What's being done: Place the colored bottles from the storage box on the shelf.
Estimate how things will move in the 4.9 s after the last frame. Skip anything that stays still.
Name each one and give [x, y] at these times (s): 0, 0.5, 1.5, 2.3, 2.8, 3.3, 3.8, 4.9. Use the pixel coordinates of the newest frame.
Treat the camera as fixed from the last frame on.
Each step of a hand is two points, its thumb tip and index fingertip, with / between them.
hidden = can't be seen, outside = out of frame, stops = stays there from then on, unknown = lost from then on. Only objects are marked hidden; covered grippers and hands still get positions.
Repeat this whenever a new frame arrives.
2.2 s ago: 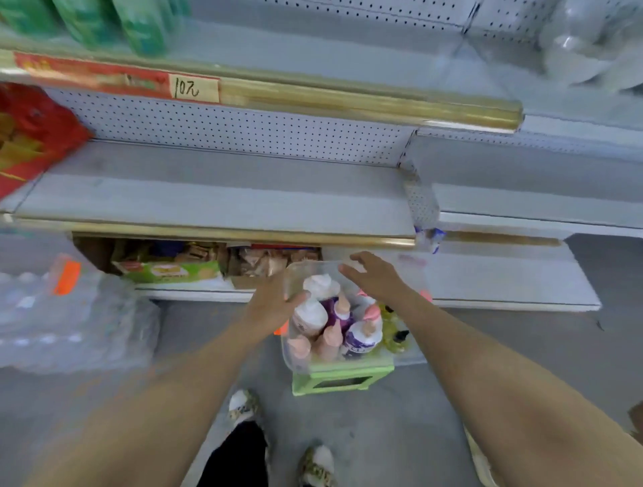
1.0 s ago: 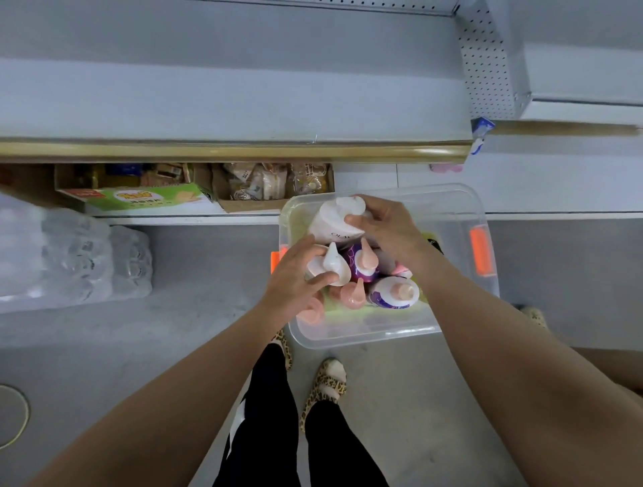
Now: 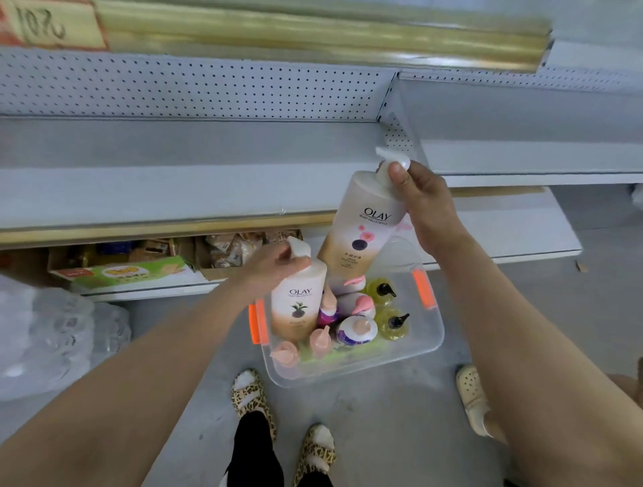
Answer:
Olay pump bottle with pink flower: [363, 223] [344, 120] outside outside outside outside stops
Olay pump bottle with green leaf: [297, 296] [223, 300] outside outside outside outside outside outside
left hand: [310, 259]/[304, 256] [195, 135]/[206, 175] outside unknown
right hand: [392, 163]/[384, 180] outside outside outside outside outside outside outside

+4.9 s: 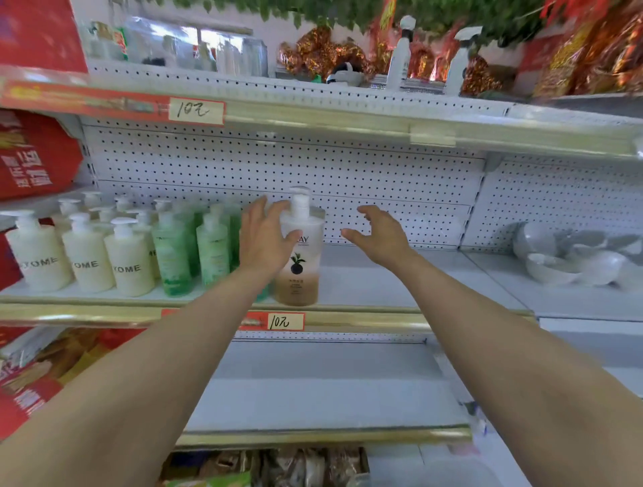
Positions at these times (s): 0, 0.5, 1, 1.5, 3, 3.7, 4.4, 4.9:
magenta Lux pump bottle: hidden outside outside outside outside outside outside [452, 486]
left hand: [298, 229]/[285, 202] [429, 289]/[404, 254] [442, 426]/[411, 395] outside [467, 484]/outside outside [408, 473]/[401, 469] [438, 404]/[417, 424]
right hand: [343, 230]/[359, 210] [462, 284]/[462, 249] [471, 404]/[469, 378] outside outside outside outside [499, 474]/[478, 460]

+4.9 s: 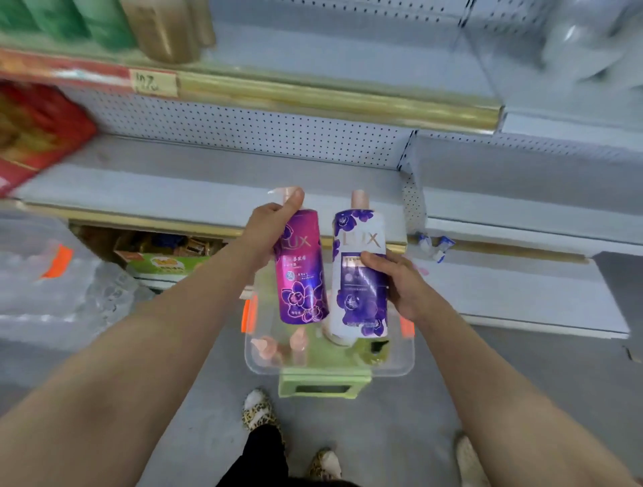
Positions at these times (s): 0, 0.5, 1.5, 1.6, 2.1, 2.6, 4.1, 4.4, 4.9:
white and purple Lux bottle: [359, 271] [306, 68] outside outside outside outside stops
magenta Lux pump bottle: [299, 264] [221, 174] [157, 102] [162, 105] [168, 121] [191, 78] outside outside [306, 5]
left hand: [307, 190]/[299, 216] [222, 40]/[237, 100] outside/[177, 41] outside/[174, 41] outside/[188, 54] outside outside outside outside
right hand: [358, 262]/[356, 256] [307, 59]/[318, 48] outside outside outside outside outside outside outside

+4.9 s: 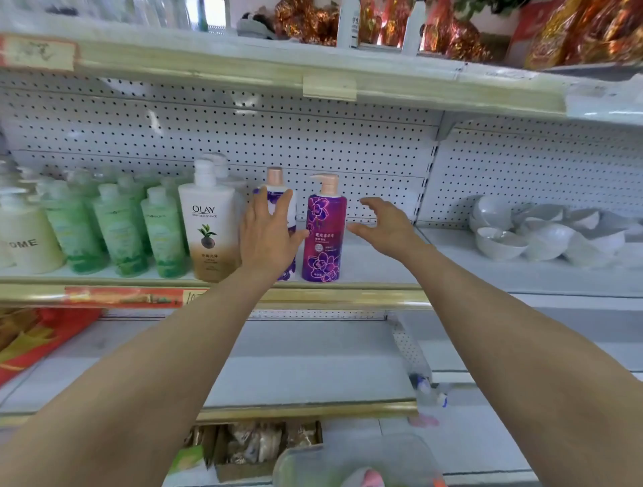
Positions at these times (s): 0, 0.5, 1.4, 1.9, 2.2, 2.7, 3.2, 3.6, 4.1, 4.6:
white Dove bottle with pink pump: hidden outside outside outside outside outside outside [410, 486] [404, 332] [382, 240]
white Dove bottle with pink pump: [364, 479] [364, 479] [364, 479] [364, 479] [364, 479] [364, 479] [364, 479] [358, 463] [339, 383] [346, 338]
left hand: [305, 227]/[284, 190] [347, 314]/[307, 297] outside/[335, 479] outside outside outside/[339, 480] outside/[358, 472] [368, 458]/[356, 451] [341, 364]/[345, 377] [352, 319]/[342, 326]
right hand: [347, 224]/[362, 202] [390, 308]/[395, 277] outside outside [400, 448]/[389, 449] outside outside [413, 476]/[405, 466] [410, 323]/[400, 318] [378, 237]/[385, 212]

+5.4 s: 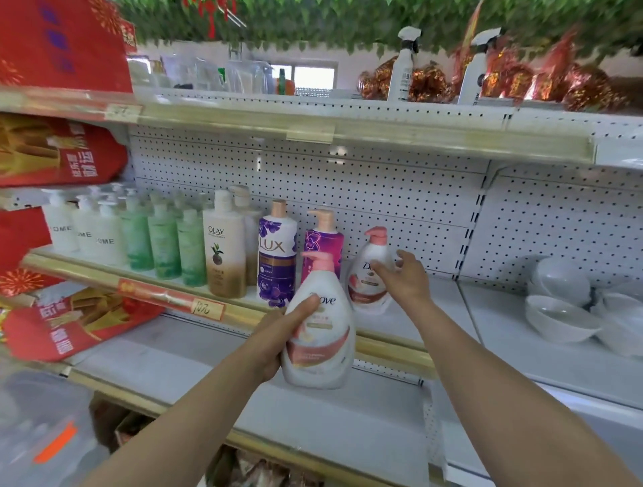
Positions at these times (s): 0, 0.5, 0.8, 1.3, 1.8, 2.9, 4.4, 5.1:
white Dove bottle with pink pump: [371, 275] [372, 263] [373, 256] stops
white Dove bottle with pink pump: [318, 326] [373, 295] [383, 280] [372, 287] [366, 286] stops
left hand: [321, 302]/[322, 315] [372, 262]/[371, 282] [345, 249]/[334, 226] [336, 262]/[332, 232] [335, 263]/[332, 232] [368, 285]/[350, 243] outside outside
right hand: [371, 262]/[394, 253] [374, 286]/[377, 275] [380, 279]/[397, 258] [369, 290]/[383, 263] [363, 290]/[377, 263] [428, 295]/[448, 264] outside outside

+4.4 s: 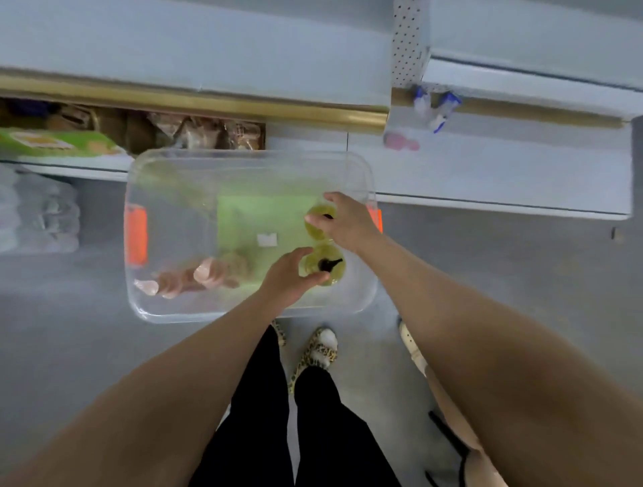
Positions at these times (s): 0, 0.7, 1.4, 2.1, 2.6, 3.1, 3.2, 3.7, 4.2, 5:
yellow bottle with black pump: [321, 221] [315, 215] [327, 210] [332, 242] [377, 43] hidden hidden hidden hidden hidden
yellow bottle with black pump: [325, 264] [324, 266] [329, 267] [300, 267] [255, 193] hidden hidden hidden hidden hidden
left hand: [329, 274]/[313, 249] [321, 271]/[306, 251] [338, 282]/[330, 255] [288, 218]/[301, 229] [257, 55]/[278, 101] unknown
right hand: [306, 216]/[325, 195] [305, 219]/[317, 192] [342, 167]/[333, 173] [345, 201]/[318, 206] outside unknown

